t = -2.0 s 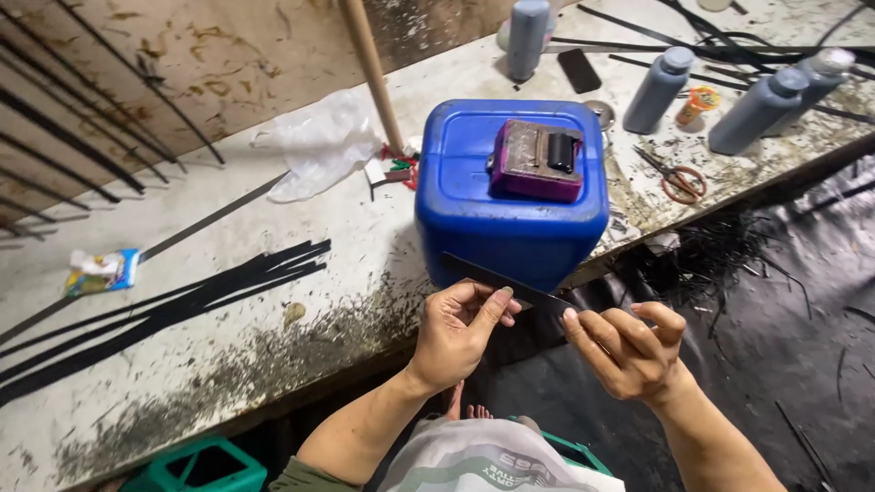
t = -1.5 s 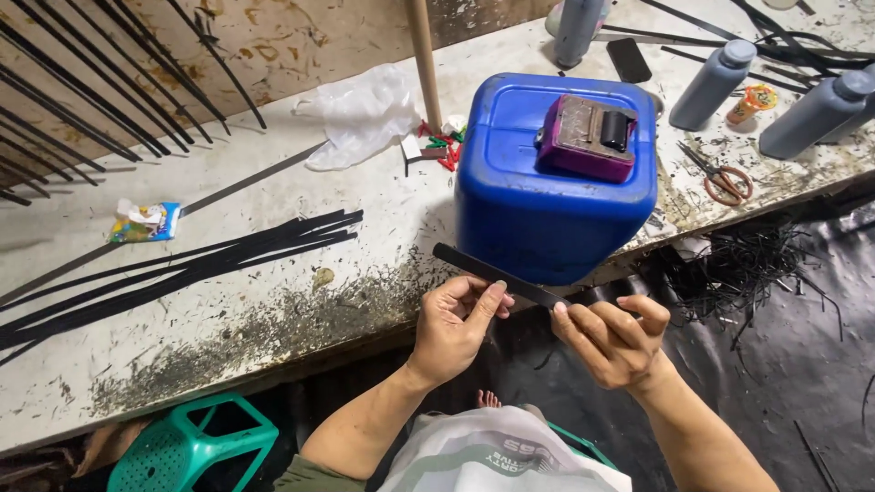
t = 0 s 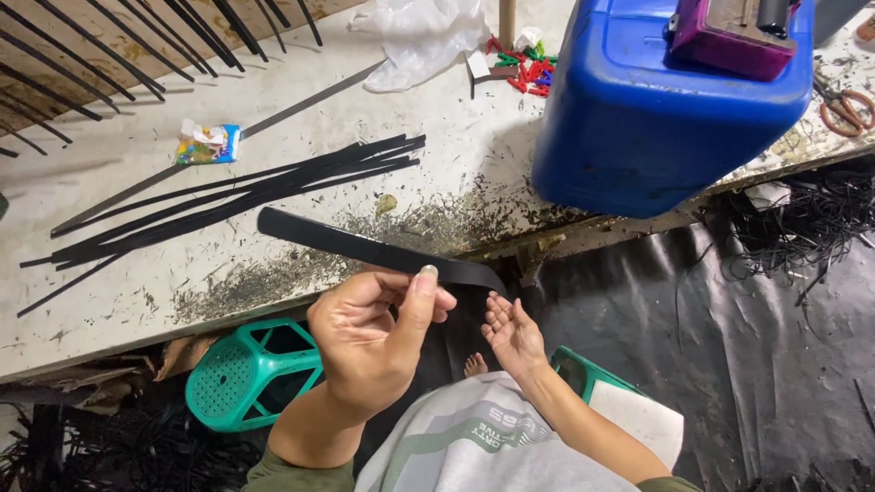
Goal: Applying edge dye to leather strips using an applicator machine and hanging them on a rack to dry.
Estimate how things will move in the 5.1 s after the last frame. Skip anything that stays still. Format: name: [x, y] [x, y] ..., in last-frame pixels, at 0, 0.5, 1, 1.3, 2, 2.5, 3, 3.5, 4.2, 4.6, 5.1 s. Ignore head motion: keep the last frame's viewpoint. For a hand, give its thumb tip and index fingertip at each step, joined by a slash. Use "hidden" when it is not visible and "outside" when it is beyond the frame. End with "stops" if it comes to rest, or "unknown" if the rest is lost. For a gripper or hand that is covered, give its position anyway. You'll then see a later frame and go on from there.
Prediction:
black leather strip: [465, 273] [404, 296] [360, 297] [385, 305] [468, 316] [435, 290] [432, 292] [376, 288] [365, 290] [366, 287] [359, 295]
left hand: [432, 278]/[433, 295] [325, 304]/[328, 323] [224, 316]/[235, 330] [259, 338]/[261, 344] [363, 353]/[366, 354] [379, 352]/[380, 357] [401, 303]/[395, 310] [471, 256]/[466, 269] [438, 255]/[436, 272] [426, 258]/[432, 272] [416, 260]/[422, 270]
right hand: [516, 298]/[493, 294] [561, 292]/[550, 297] [595, 278]/[587, 291] [581, 278]/[578, 293] [469, 315]/[493, 330] [383, 330]/[407, 339] [355, 350]/[383, 350] [370, 322]/[388, 324] [427, 299]/[434, 301] [433, 315]/[437, 318] [379, 343]/[383, 344]

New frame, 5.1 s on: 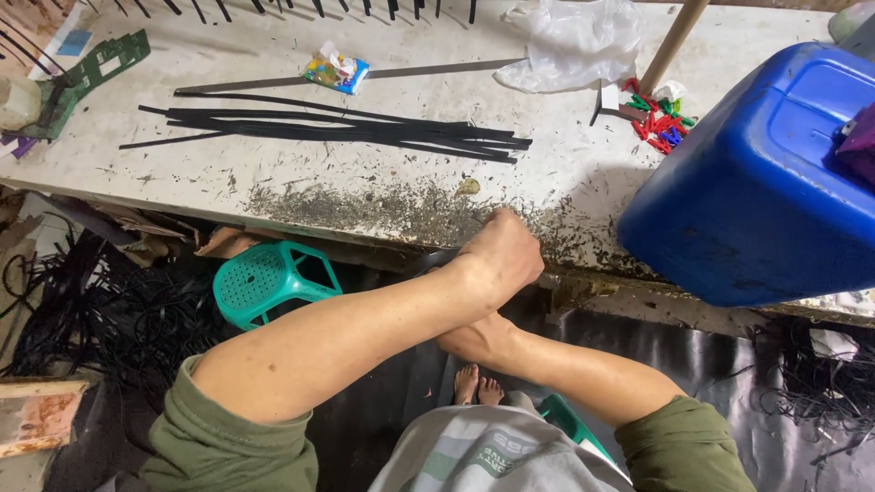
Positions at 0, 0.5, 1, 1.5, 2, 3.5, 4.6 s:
black leather strip: [435, 260] [431, 258] [433, 256] [511, 243] [499, 250] [361, 185] [280, 130]
left hand: [497, 252]/[496, 264] [490, 248]/[493, 258] [488, 251]/[492, 257] [463, 260]/[451, 274] [438, 269]/[440, 292] [348, 217]/[323, 219] [138, 180]/[171, 234]
right hand: [436, 309]/[437, 312] [433, 318]/[431, 320] [432, 317]/[427, 321] [466, 295]/[460, 300] [562, 262]/[547, 257] [370, 242]/[388, 257] [357, 292]/[360, 287]

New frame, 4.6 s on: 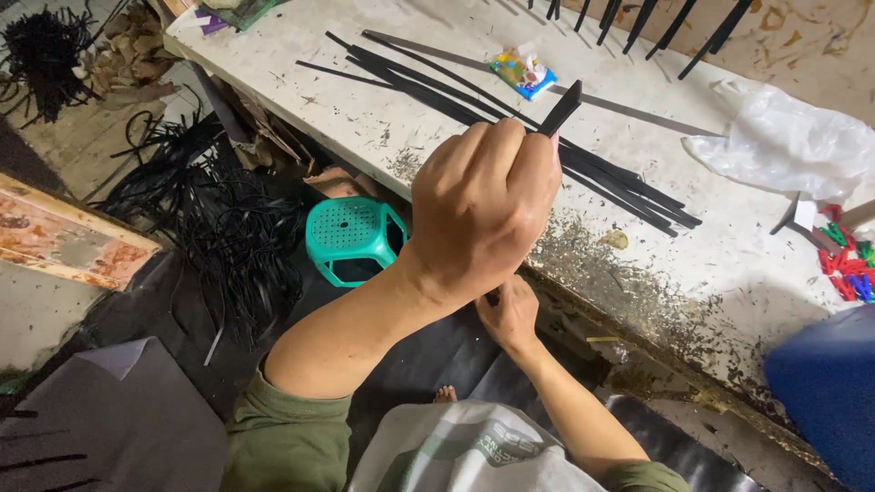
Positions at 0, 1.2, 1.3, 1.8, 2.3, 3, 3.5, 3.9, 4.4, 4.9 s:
black leather strip: [554, 120] [429, 175] [421, 137] outside outside outside outside outside outside outside
left hand: [517, 134]/[519, 198] [348, 117]/[334, 156] [326, 119]/[327, 138] [272, 34]/[269, 60] outside outside outside outside unknown
right hand: [487, 291]/[496, 288] [476, 199]/[485, 205] [467, 166]/[477, 169] outside outside outside outside outside outside outside

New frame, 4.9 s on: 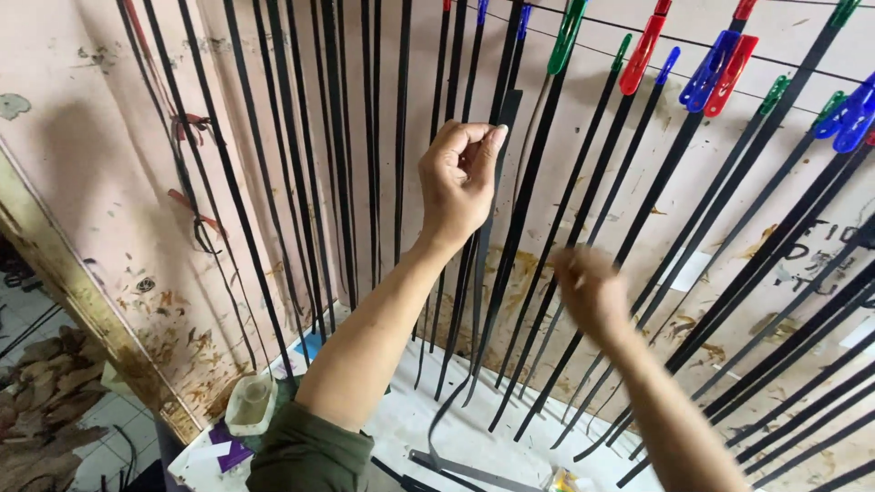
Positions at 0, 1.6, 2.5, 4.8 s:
black leather strip: [481, 273] [483, 243] [487, 246] [414, 214]
left hand: [500, 132]/[500, 137] [522, 82]/[525, 82] [510, 75]/[520, 77] [400, 225]/[408, 212]
right hand: [557, 258]/[557, 263] outside/[599, 11] [642, 46]/[634, 62] [496, 43]/[482, 65]

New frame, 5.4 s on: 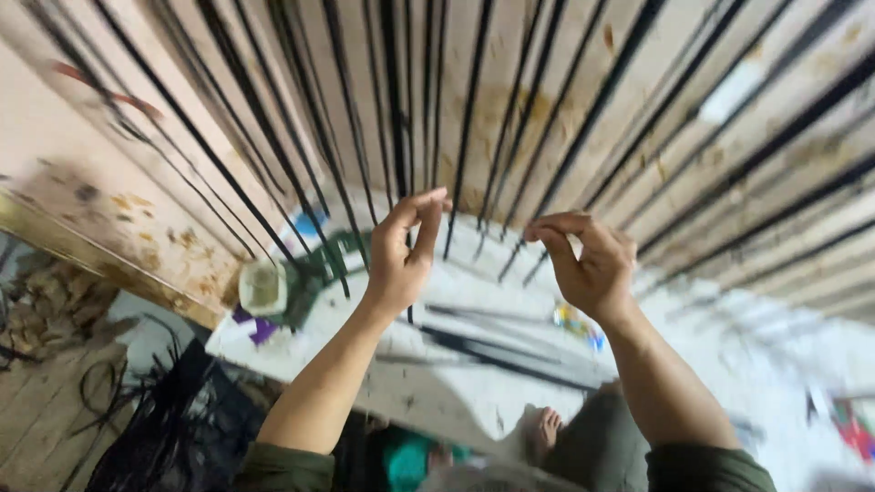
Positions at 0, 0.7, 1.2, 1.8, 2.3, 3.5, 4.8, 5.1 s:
black leather strip: hidden hidden hidden [576, 378] [619, 405] outside outside outside
left hand: [438, 210]/[445, 194] [528, 405]/[530, 408] [583, 463]/[584, 465] [608, 484]/[609, 484] [643, 451]/[639, 453] outside outside outside
right hand: [538, 226]/[537, 225] [580, 368]/[584, 379] [599, 397]/[599, 384] [608, 385]/[613, 376] [638, 420]/[641, 416] outside outside outside

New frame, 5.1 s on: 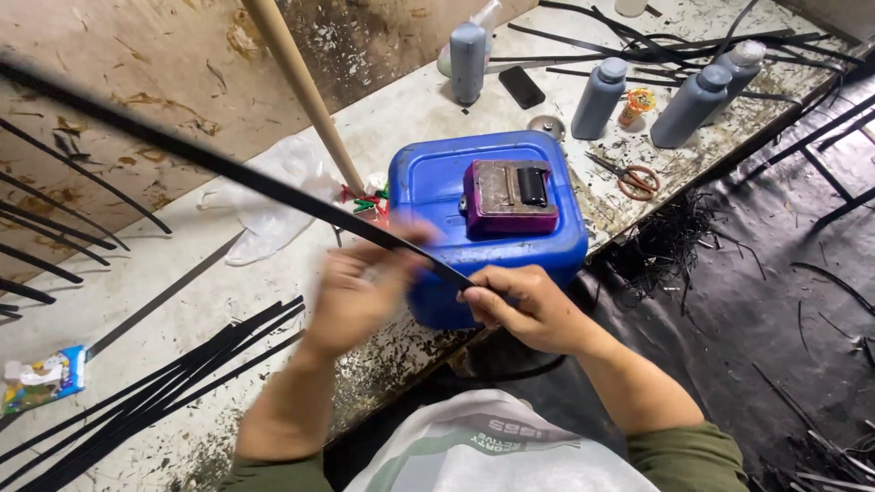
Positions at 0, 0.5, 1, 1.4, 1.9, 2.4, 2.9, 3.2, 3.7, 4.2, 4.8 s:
black leather strip: [410, 250] [484, 266] [394, 191] [449, 156] [493, 151] [528, 149] [535, 159] [532, 151] [509, 158] [466, 174] [460, 183]
left hand: [407, 245]/[415, 240] [410, 238]/[417, 211] [245, 180]/[276, 202] [469, 164]/[468, 133] [481, 147]/[466, 130] [503, 116]/[511, 125] [521, 120]/[527, 124] [517, 119]/[519, 124] [500, 138]/[472, 144] [434, 166]/[442, 161] [427, 176]/[433, 176]
right hand: [468, 293]/[469, 313] [524, 277]/[514, 274] [654, 203]/[649, 199] [499, 162]/[499, 158] [524, 175]/[510, 171] [527, 169]/[545, 170] [530, 168]/[524, 163] [529, 172]/[529, 165] [526, 175]/[523, 167] [511, 177]/[507, 177] [513, 187]/[516, 187]

